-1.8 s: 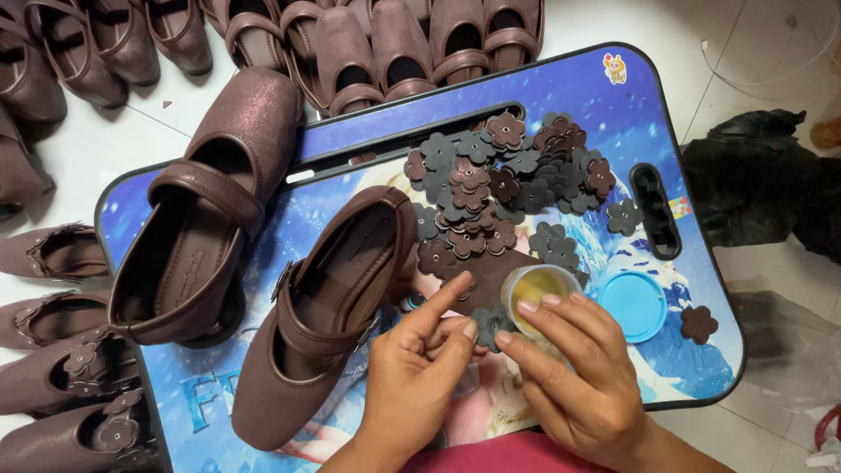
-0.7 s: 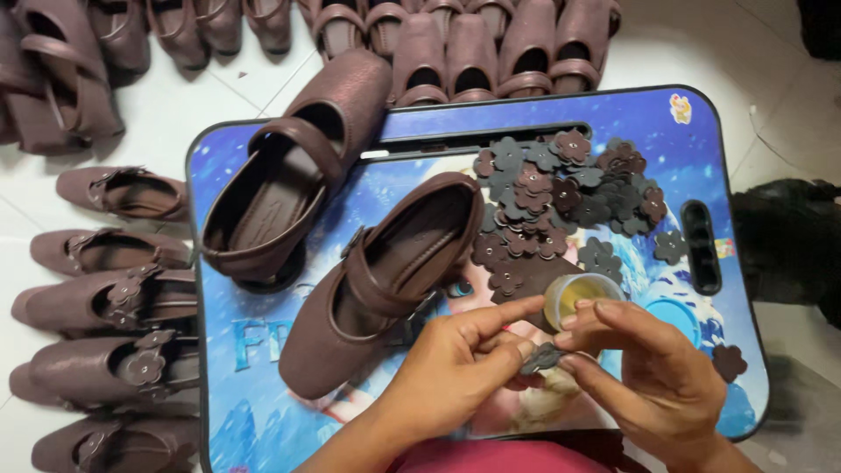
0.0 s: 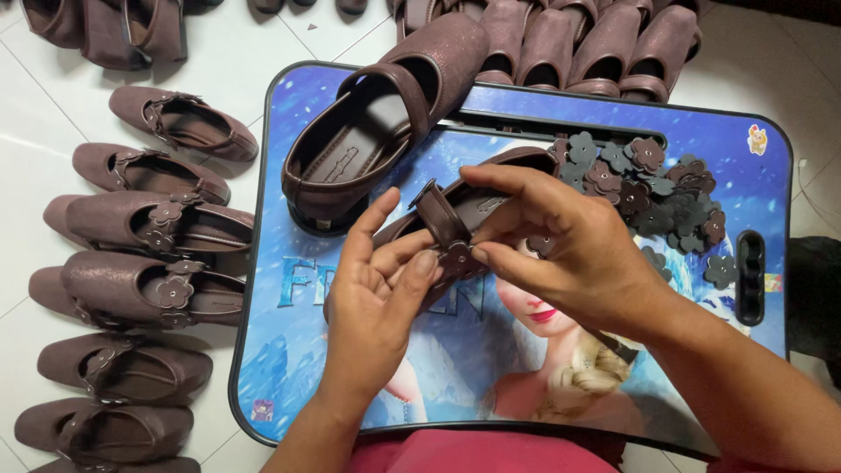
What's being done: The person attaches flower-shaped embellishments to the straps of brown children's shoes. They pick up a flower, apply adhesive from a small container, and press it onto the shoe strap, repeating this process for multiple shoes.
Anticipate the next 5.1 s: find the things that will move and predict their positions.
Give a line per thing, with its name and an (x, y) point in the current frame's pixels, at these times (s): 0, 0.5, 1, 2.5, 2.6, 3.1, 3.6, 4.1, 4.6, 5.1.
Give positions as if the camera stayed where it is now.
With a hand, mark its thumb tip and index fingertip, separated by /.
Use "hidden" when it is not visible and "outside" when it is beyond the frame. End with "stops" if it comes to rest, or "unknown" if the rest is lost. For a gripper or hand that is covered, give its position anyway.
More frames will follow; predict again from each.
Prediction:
brown strap shoe with flowers: (440, 236) (440, 234) (443, 236) (439, 251) (438, 253) (435, 249) (444, 256) stops
brown flower embellishment: (459, 259) (457, 253) (459, 259) (464, 277) (463, 281) (447, 276) (465, 279) stops
left hand: (426, 258)/(394, 196) (449, 268)/(396, 184) (452, 272)/(401, 195) (461, 285)/(432, 240) (456, 289)/(425, 245) (440, 287)/(393, 221) (511, 311)/(497, 278) (555, 290)/(551, 257) (543, 302)/(554, 284) (550, 316)/(548, 269)
right hand: (484, 256)/(470, 173) (481, 251)/(469, 173) (482, 258)/(469, 181) (628, 223)/(629, 146) (625, 232)/(628, 158) (612, 216)/(615, 140) (628, 240)/(667, 155) (656, 317)/(702, 251) (583, 364)/(616, 314) (602, 400)/(634, 377)

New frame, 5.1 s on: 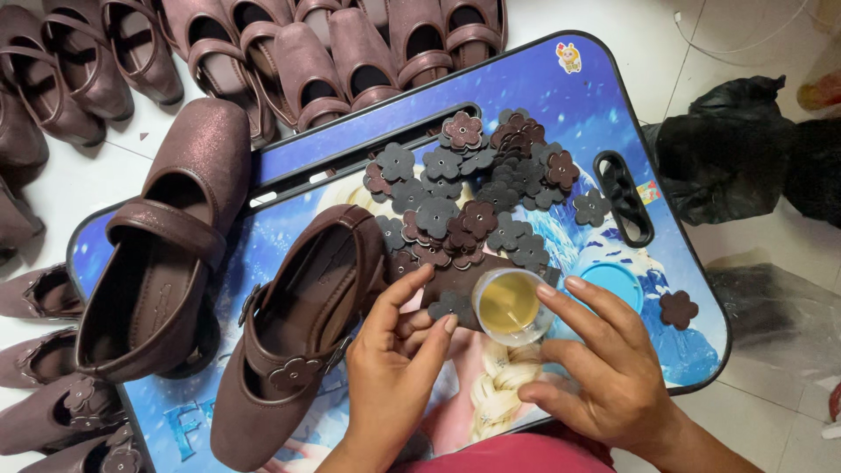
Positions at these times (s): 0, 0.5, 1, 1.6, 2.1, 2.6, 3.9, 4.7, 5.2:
brown strap shoe with flowers: (300, 336) (300, 336) (300, 336) (300, 336) (300, 336) (300, 336) (310, 327) (335, 345) (339, 342)
brown flower embellishment: (453, 310) (470, 328) (469, 324) (472, 331) (466, 333) (440, 404) (367, 316) (374, 357) (379, 366)
left hand: (447, 325)/(427, 278) (448, 339)/(428, 276) (441, 333)/(411, 270) (447, 334)/(421, 273) (437, 331)/(414, 269) (419, 381)/(422, 306) (319, 336)/(301, 299) (384, 376)/(321, 309) (377, 370)/(317, 312)
right hand: (517, 393)/(543, 352) (503, 361)/(475, 327) (493, 365)/(468, 333) (494, 355)/(474, 327) (518, 341)/(497, 317) (459, 401)/(455, 382) (376, 292)/(312, 202) (395, 352)/(324, 255) (407, 350)/(349, 247)

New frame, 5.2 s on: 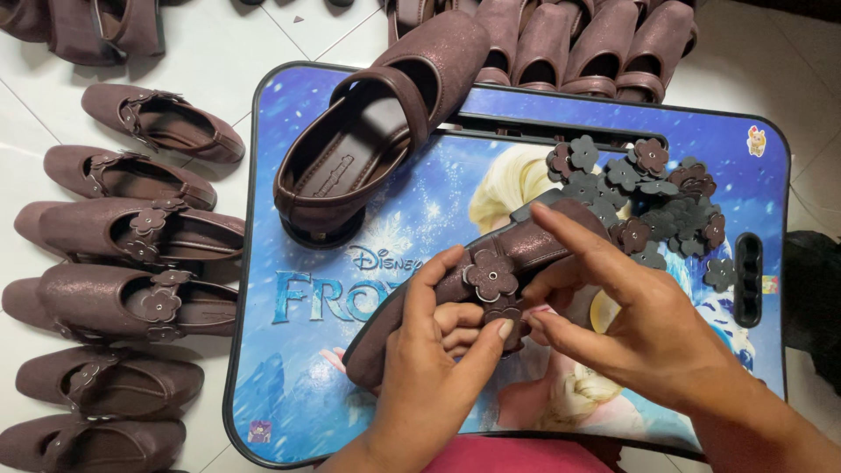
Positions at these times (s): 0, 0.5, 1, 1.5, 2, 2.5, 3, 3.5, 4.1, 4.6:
brown strap shoe with flowers: (476, 289) (480, 290) (465, 271) (462, 248) (466, 248) (457, 250) (457, 251) (454, 255) (481, 324) (511, 284)
brown flower embellishment: hidden hidden (480, 320) (471, 303) (462, 288) (472, 277) (468, 275) hidden hidden (543, 286)
brown flower embellishment: (507, 326) (497, 330) (468, 277) (442, 239) (442, 234) (448, 226) (442, 217) (445, 240) (472, 252) (500, 263)
left hand: (501, 329)/(456, 254) (494, 331)/(458, 265) (457, 273)/(427, 216) (437, 229)/(420, 195) (429, 226)/(416, 188) (475, 294)/(410, 188) (466, 275)/(423, 199) (485, 293)/(416, 191) (575, 323)/(573, 195) (496, 301)/(469, 204)
right hand: (541, 323)/(539, 210) (523, 349)/(518, 244) (506, 346)/(540, 222) (454, 302)/(501, 184) (467, 341)/(514, 209) (479, 304)/(500, 206) (486, 302)/(512, 200) (523, 292)/(611, 197) (554, 459)/(577, 358) (527, 332)/(655, 273)

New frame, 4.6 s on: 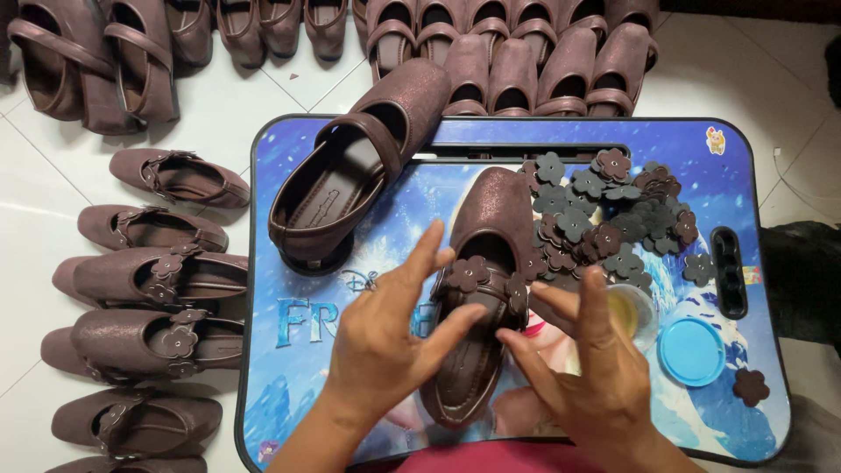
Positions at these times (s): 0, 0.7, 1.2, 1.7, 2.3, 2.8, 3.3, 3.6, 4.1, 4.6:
brown strap shoe with flowers: (481, 292) (477, 288) (475, 300) (88, 308) (151, 421) (166, 405) (114, 357) hidden hidden hidden
shiny brown strap shoe: (359, 158) (359, 158) (359, 158) (359, 158) (359, 158) (359, 158) (359, 158) (361, 150) (422, 195) (421, 197)
brown flower embellishment: (469, 273) (470, 275) (470, 276) (103, 323) (146, 418) (158, 403) hidden hidden hidden hidden
left hand: (472, 309)/(434, 222) (473, 299)/(453, 230) (441, 347)/(440, 347) (145, 411)/(152, 399) (196, 444)/(202, 437) (208, 415)/(216, 418) (198, 321)/(174, 309) (343, 235)/(304, 194) (400, 276)/(378, 230) (589, 252)/(586, 221)
right hand: (511, 338)/(605, 269) (507, 292)/(560, 255) (543, 319)/(704, 340) (550, 318)/(703, 325) (540, 302)/(659, 286) (525, 306)/(625, 269) (564, 354)/(577, 326) (625, 368)/(654, 341) (603, 360)/(632, 326) (575, 372)/(609, 321)

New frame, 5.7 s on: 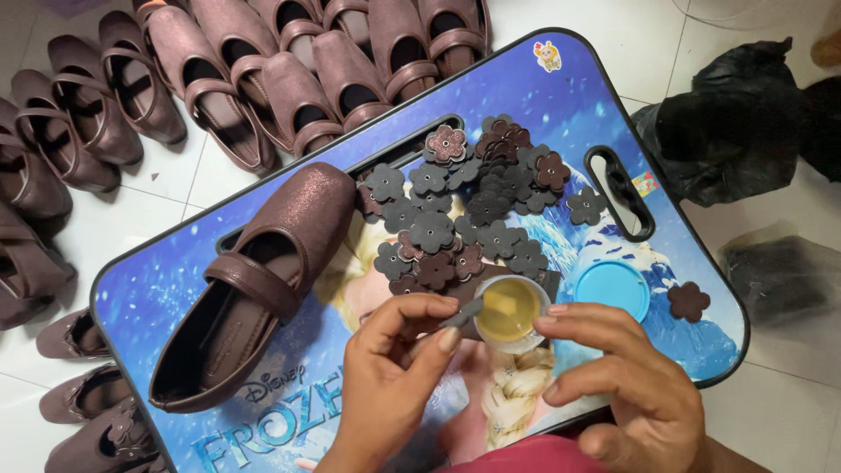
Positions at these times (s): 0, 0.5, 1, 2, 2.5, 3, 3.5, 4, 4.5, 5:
shiny brown strap shoe: (256, 286) (256, 286) (256, 286) (256, 286) (256, 286) (259, 292) (280, 359) (271, 364) (275, 359) (272, 357)
brown flower embellishment: (463, 314) (467, 331) (469, 334) (461, 332) (457, 352) (365, 371) (318, 395) (303, 399) (301, 391) (302, 381)
left hand: (446, 330)/(448, 308) (445, 337)/(426, 293) (438, 333)/(400, 281) (434, 329)/(396, 277) (426, 329)/(394, 276) (288, 331)/(266, 326) (323, 436)/(298, 379) (317, 411)/(310, 389) (308, 389)/(304, 404) (299, 383)/(289, 395)
right hand: (585, 438)/(555, 393) (510, 362)/(482, 335) (494, 371)/(467, 345) (496, 376)/(471, 351) (495, 346)/(495, 297) (401, 366)/(381, 296) (349, 385)/(308, 309) (332, 390)/(287, 311) (337, 389)/(293, 314) (366, 377)/(329, 301)

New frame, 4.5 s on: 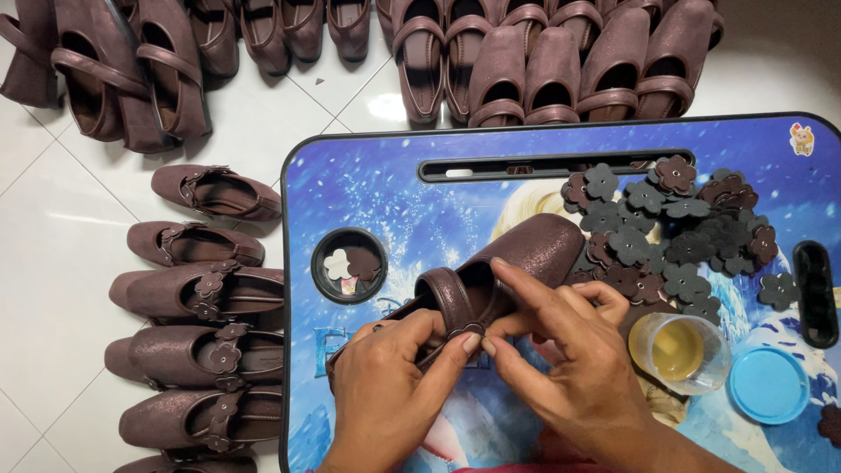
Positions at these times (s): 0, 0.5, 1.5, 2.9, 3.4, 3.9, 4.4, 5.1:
shiny brown strap shoe: (457, 297) (457, 294) (331, 283) (431, 270) stops
brown flower embellishment: (465, 336) (460, 328) (327, 312) (443, 226) stops
brown flower embellishment: hidden hidden hidden (603, 348) (599, 352) (608, 359) (613, 367) (615, 367)
left hand: (471, 338)/(450, 349) (463, 329)/(438, 335) (339, 343)/(346, 300) (591, 360)/(592, 338) (586, 362)/(595, 335) (587, 368)/(588, 317) (594, 371)/(584, 308) (591, 368)/(584, 312)
right hand: (494, 350)/(500, 265) (517, 353)/(529, 269) (654, 414)/(735, 326) (676, 385)/(724, 332) (638, 405)/(674, 352) (686, 456)/(696, 424) (661, 414)/(653, 374) (646, 419)/(638, 385)

